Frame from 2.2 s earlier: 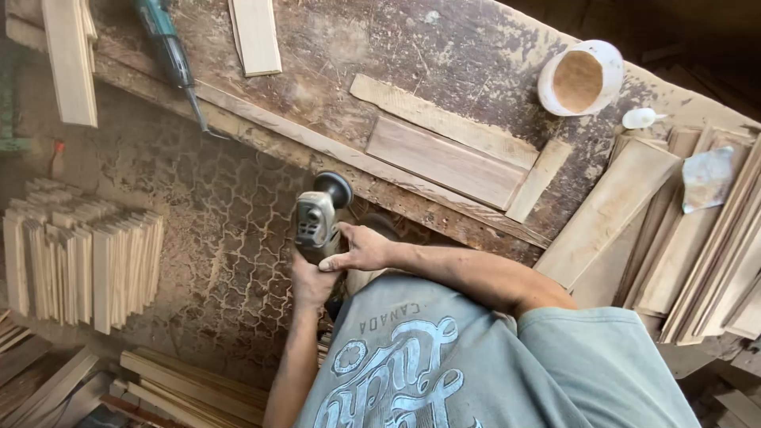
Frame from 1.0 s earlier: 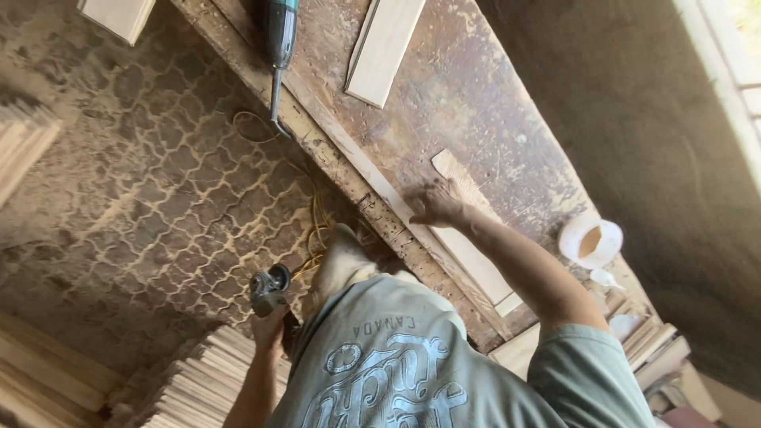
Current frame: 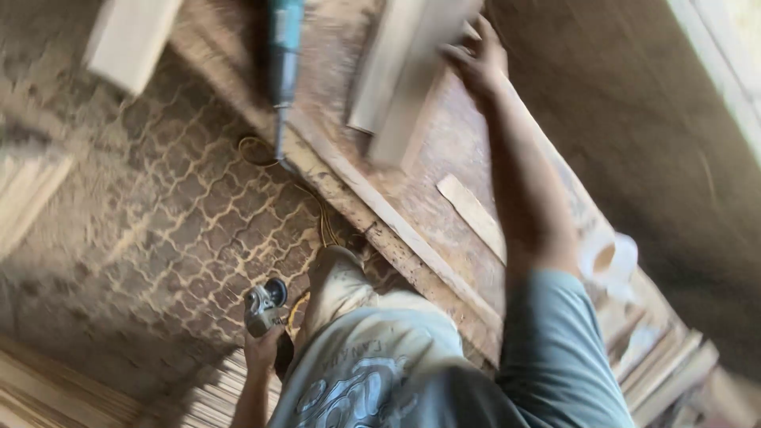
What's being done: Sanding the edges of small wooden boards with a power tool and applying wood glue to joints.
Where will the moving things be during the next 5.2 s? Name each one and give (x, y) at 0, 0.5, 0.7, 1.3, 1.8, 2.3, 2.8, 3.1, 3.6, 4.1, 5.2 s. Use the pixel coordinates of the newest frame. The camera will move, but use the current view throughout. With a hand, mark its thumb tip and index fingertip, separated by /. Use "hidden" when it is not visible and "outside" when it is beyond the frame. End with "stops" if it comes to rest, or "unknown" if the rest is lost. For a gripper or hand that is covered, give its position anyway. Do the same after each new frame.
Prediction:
olive and silver angle grinder with sanding disc: (262, 311) (286, 269) (291, 253) (302, 265) (305, 266) (384, 193) (459, 237) (460, 231) (428, 204) (480, 245) (465, 233)
small brownish wooden board: (422, 77) (368, 35) stops
small pale wooden board: (551, 297) (551, 297) (564, 284) (520, 281) (451, 195) (458, 211) stops
left hand: (286, 320)/(265, 323) (301, 279)/(268, 276) (313, 266)/(274, 264) (319, 278)/(293, 275) (326, 285)/(298, 279) (384, 232)/(365, 197) (448, 266)/(440, 235) (450, 261)/(440, 228) (423, 235)/(410, 204) (466, 271)/(461, 245) (455, 263)/(445, 228)
right hand: (441, 53)/(466, 18) (487, 263)/(501, 250) (520, 294)/(561, 302) (522, 290)/(518, 284) (428, 218)/(442, 193) (464, 255)/(478, 237) (465, 270)/(491, 258) (458, 264)/(495, 252) (462, 253)/(497, 246) (461, 257)/(498, 251) (466, 259)/(501, 248)

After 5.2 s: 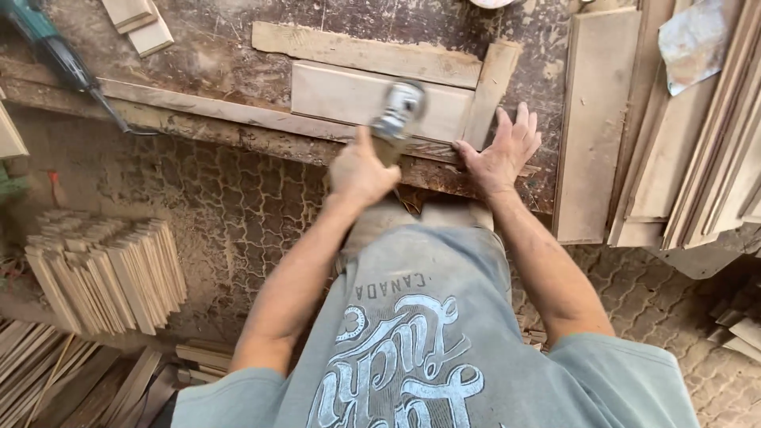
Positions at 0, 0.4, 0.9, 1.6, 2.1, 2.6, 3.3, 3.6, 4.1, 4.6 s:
olive and silver angle grinder with sanding disc: (394, 125) (284, 103) (419, 147) (360, 136) (359, 143) (389, 148) (260, 161) (269, 232) (291, 260) (288, 248)
small pale wooden board: (375, 101) (375, 101) (375, 101) (375, 101) (375, 101) (375, 101) (375, 101) (376, 111) (346, 131) (294, 157)
left hand: (394, 169)/(367, 132) (302, 151)/(273, 127) (403, 184)/(383, 155) (357, 181)/(333, 151) (355, 185)/(330, 161) (379, 192)/(357, 162) (288, 191)/(259, 174) (291, 245)/(275, 245) (302, 263)/(307, 264) (299, 254)/(302, 256)
right hand: (458, 146)/(499, 107) (457, 97)/(514, 49) (452, 96)/(528, 36) (460, 97)/(538, 32) (460, 95)/(535, 30) (465, 93)/(543, 26) (433, 133)/(447, 87) (433, 128)/(451, 100) (318, 128)/(304, 96) (301, 133)/(259, 57)

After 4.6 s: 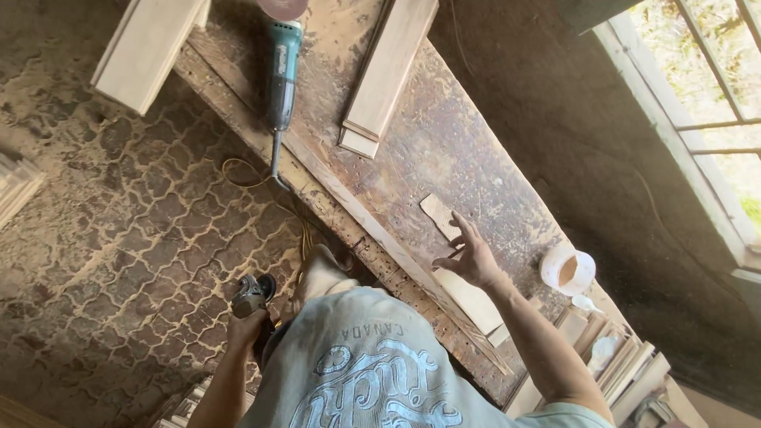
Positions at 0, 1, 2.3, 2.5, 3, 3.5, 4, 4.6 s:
olive and silver angle grinder with sanding disc: (250, 298) (282, 260) (297, 279) (288, 280) (289, 265) (413, 187) (459, 272) (435, 217)
small pale wooden board: (470, 297) (449, 69) stops
wooden board with two knots: (568, 331) (568, 331) (438, 327) (409, 253) (401, 223) (391, 232) stops
left hand: (265, 314)/(253, 314) (270, 325)/(240, 305) (306, 293)/(270, 287) (296, 298)/(265, 293) (303, 291)/(275, 277) (385, 215)/(372, 180) (426, 291)/(422, 257) (400, 242)/(389, 206)
right hand: (436, 266)/(453, 212) (422, 122)/(417, 115) (459, 421)/(475, 380) (445, 328)/(458, 296) (454, 294)/(464, 273) (450, 315)/(468, 293) (458, 316)/(487, 308) (449, 317)/(487, 304)

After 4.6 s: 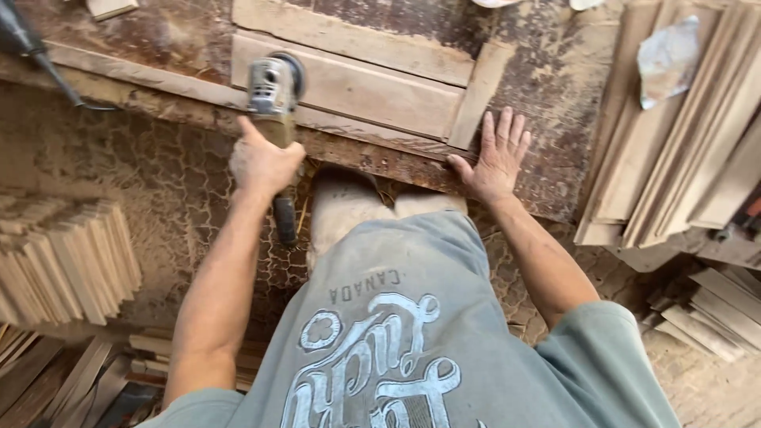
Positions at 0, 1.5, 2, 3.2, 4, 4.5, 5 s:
olive and silver angle grinder with sanding disc: (272, 101) hidden (350, 405) (515, 196) (469, 218) stops
small white glue bottle: (586, 4) (586, 4) (586, 4) (586, 4) (497, 126) (368, 176) (326, 169)
left hand: (290, 149)/(248, 122) (308, 334)/(309, 321) (367, 424)/(355, 387) (350, 291)/(342, 281) (369, 198)/(354, 177) (285, 192)/(274, 180) (241, 180)/(223, 167)
right hand: (448, 161)/(487, 113) (365, 323)/(352, 311) outside/(375, 367) (494, 236)/(511, 211) (404, 160)/(422, 117) (390, 6)/(386, 1) outside

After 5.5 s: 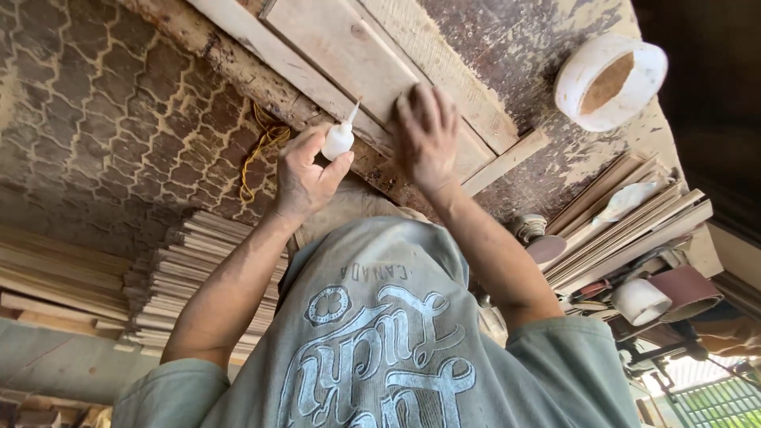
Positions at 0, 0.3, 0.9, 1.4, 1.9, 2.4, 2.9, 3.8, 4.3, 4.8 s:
small white glue bottle: (339, 140) (347, 148) (331, 158) (291, 121) (296, 98) (254, 77) (240, 57) (312, 83) (324, 83) (362, 118)
left hand: (348, 149)/(339, 140) (356, 150)/(349, 147) (352, 151)/(349, 151) (327, 109)/(319, 114) (333, 106)/(324, 116) (308, 105)/(297, 107) (302, 99)/(292, 90) (335, 101)/(320, 114) (333, 100)/(321, 112) (353, 123)/(347, 136)
right hand: (394, 116)/(394, 94) (369, 157)/(399, 105) (590, 77)/(586, 76) (602, 76)/(588, 80) (478, 96)/(480, 97) (350, 39)/(350, 17) (323, 97)/(370, 26) (425, 196)/(471, 152) (421, 194)/(471, 149) (417, 193)/(470, 149)

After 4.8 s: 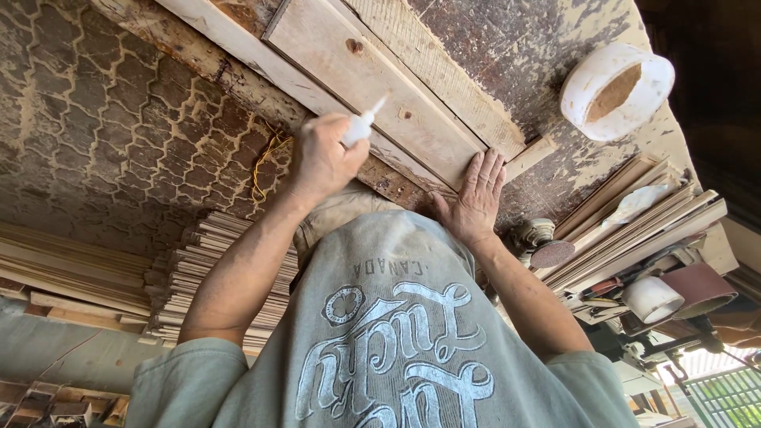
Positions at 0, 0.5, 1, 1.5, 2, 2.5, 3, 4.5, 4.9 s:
olive and silver angle grinder with sanding disc: (535, 244) (535, 244) (535, 244) (535, 244) (535, 244) (543, 239) (407, 205) (365, 112) (386, 139)
small white glue bottle: (358, 128) (381, 142) (432, 175) (562, 168) (598, 156) stops
left hand: (358, 132)/(353, 145) (380, 151)/(367, 156) (420, 184)/(421, 162) (398, 195)/(384, 189) (349, 185)/(340, 160) (389, 203)/(375, 181) (395, 210)/(406, 164) (366, 165)/(325, 113) (360, 182)/(315, 152)
right hand: (428, 198)/(480, 153) (429, 192)/(481, 148) (413, 186)/(422, 170) (550, 162)/(573, 163) (481, 217)/(494, 213) (513, 246)/(537, 245) (392, 259)/(411, 188) (452, 162)/(472, 144) (350, 164)/(350, 136)

